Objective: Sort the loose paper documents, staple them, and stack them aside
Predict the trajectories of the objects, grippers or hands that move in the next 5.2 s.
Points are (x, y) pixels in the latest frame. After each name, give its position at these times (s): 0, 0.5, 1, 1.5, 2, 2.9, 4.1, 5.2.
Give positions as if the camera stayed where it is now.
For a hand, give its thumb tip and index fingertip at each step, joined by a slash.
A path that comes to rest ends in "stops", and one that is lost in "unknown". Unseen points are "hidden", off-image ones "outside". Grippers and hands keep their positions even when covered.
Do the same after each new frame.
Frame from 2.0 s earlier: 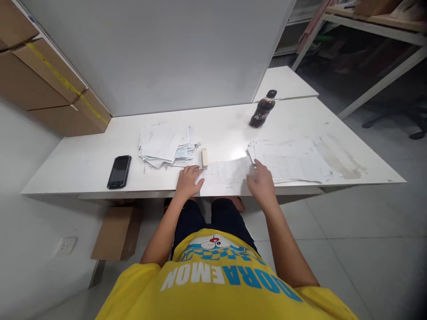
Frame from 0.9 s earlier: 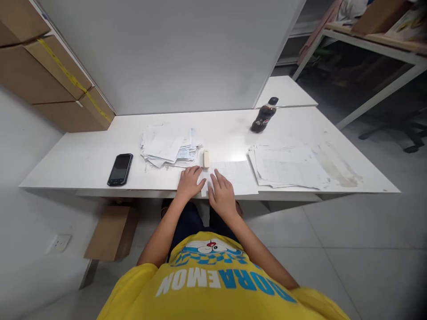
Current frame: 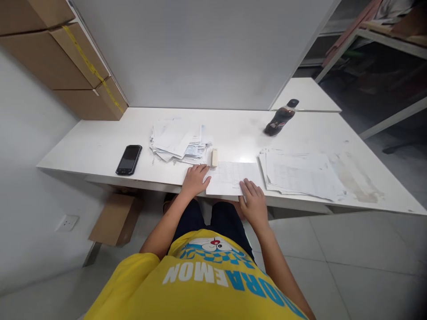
white printed paper set: (232, 179) (292, 191) (302, 169) (299, 173) stops
paper forms with printed table: hidden hidden (175, 135) (219, 156) (258, 186) (242, 189) (221, 169) (230, 192)
left hand: (209, 177)/(211, 168) (200, 168)/(200, 159) (188, 154)/(186, 144) (197, 175)/(207, 167) (188, 152)/(191, 140) (178, 145)/(180, 145) (199, 169)/(195, 165) (202, 184)/(196, 170)
right hand: (242, 195)/(239, 182) (313, 199)/(326, 181) (305, 195)/(301, 184) (258, 191)/(250, 180) (249, 196)/(253, 190) (236, 199)/(239, 190) (250, 185)/(250, 171) (253, 197)/(256, 189)

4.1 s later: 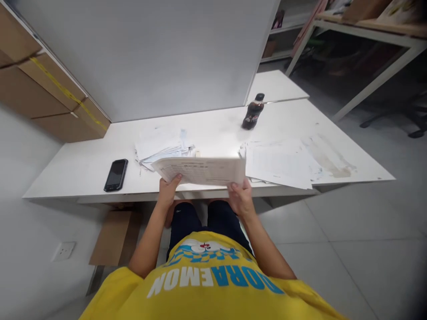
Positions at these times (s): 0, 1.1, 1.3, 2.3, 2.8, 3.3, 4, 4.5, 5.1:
paper forms with printed table: (202, 171) (217, 191) (218, 187) (221, 183) stops
left hand: (182, 174)/(179, 170) (190, 187)/(182, 175) (192, 182)/(188, 171) (198, 180)/(196, 169) (195, 178)/(202, 164) stops
right hand: (228, 182)/(229, 168) (238, 192)/(241, 183) (239, 187)/(242, 179) (242, 183)/(243, 178) stops

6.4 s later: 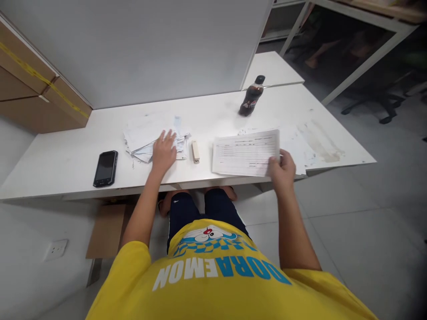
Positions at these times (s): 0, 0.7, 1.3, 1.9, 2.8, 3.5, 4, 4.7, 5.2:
paper forms with printed table: (246, 154) (262, 150) (272, 148) stops
white faintly printed paper set: (152, 132) (151, 134) (217, 164) (217, 167) (215, 167) (217, 161) (206, 171) (208, 183) (206, 185)
left hand: (175, 147)/(176, 134) (161, 148)/(163, 148) (162, 148)/(161, 138) (151, 147)/(152, 144) (207, 189)/(214, 184) (190, 172)/(171, 160) (186, 178)/(179, 171) (186, 179)/(184, 176) (184, 180)/(182, 177)
right hand: (272, 159)/(273, 150) (253, 162)/(249, 158) (236, 168)/(235, 164) (235, 172)/(234, 168) (251, 163)/(235, 163) (237, 162)/(236, 157) (231, 164)/(228, 158) (234, 174)/(234, 171) (232, 175)/(232, 173)

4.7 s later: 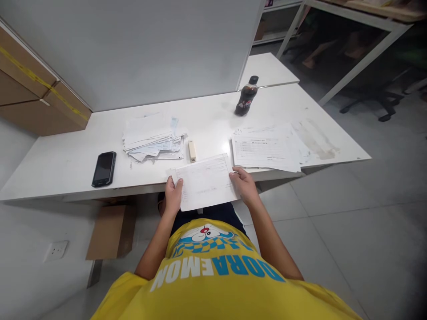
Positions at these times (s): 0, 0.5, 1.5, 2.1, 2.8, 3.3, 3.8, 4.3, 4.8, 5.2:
white faintly printed paper set: (204, 182) (202, 184) (230, 169) (264, 148) stops
plain white paper set: hidden hidden hidden (145, 132) (202, 154) (200, 153) (198, 155) (197, 155) (197, 157) (200, 160)
left hand: (182, 178)/(180, 176) (180, 179)/(179, 177) (188, 171)/(187, 167) (167, 140)/(167, 137) (170, 144)/(168, 134) (156, 141)/(158, 141) (189, 167)/(195, 161) (199, 175)/(200, 156) (193, 171)/(204, 167) (212, 186)/(222, 182)
right hand: (230, 172)/(229, 170) (228, 174)/(228, 172) (257, 163)/(254, 162) (266, 162)/(269, 151) (213, 160)/(213, 154) (210, 161)/(209, 153) (212, 163)/(209, 154) (212, 160)/(210, 152) (209, 160)/(207, 153) (212, 162)/(212, 155)

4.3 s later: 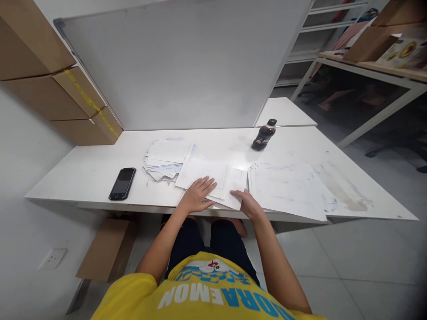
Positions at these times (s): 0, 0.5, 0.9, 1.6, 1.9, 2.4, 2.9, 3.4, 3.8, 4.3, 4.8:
plain white paper set: (215, 183) (214, 184) (217, 189) (221, 190) (220, 187) (213, 193) (277, 188) (288, 187) (291, 183) stops
paper set with QR code: hidden hidden hidden hidden hidden hidden hidden (172, 152) (173, 152) (220, 184) (218, 188)
left hand: (215, 203)/(218, 184) (208, 198)/(221, 196) (227, 218)/(239, 216) (195, 193)/(196, 188) (194, 196)/(196, 192) (194, 195)/(194, 191) (192, 191)/(194, 185) (182, 172)/(183, 166) (180, 168)/(183, 165) (194, 169)/(193, 161) (178, 162)/(180, 162)
right hand: (230, 190)/(228, 181) (227, 190)/(225, 182) (230, 193)/(229, 185) (234, 195)/(237, 193) (228, 199)/(232, 195) (224, 201)/(222, 199) (303, 203)/(306, 195) (291, 198)/(300, 191) (278, 194)/(276, 188) (235, 192)/(234, 185) (234, 194)/(231, 184)

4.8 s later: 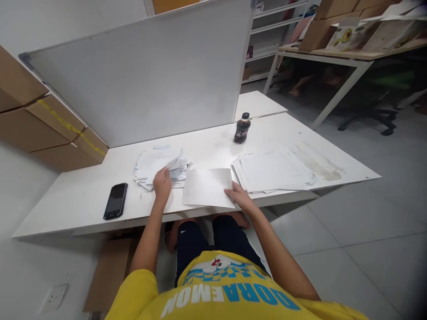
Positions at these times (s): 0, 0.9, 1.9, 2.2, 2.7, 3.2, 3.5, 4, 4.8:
paper set with QR code: (208, 188) (206, 193) (220, 202) (225, 203) (226, 196) (269, 171) (274, 172) (268, 173) (268, 173)
white printed receipt slips: hidden hidden hidden hidden hidden hidden (159, 163) (202, 178) (205, 192)
left hand: (167, 170)/(169, 170) (193, 205)/(191, 198) (180, 195)/(185, 189) (198, 187)/(200, 176) (202, 187)/(205, 178) (202, 189)/(202, 177) (181, 172)/(180, 166) (201, 194)/(204, 188) (172, 177)/(174, 169)
right hand: (225, 190)/(221, 182) (224, 196)/(217, 191) (244, 202)/(240, 199) (250, 203)/(245, 200) (249, 200)/(246, 197) (291, 173)/(288, 166) (301, 177)/(297, 163) (224, 190)/(218, 188) (219, 197)/(218, 199)

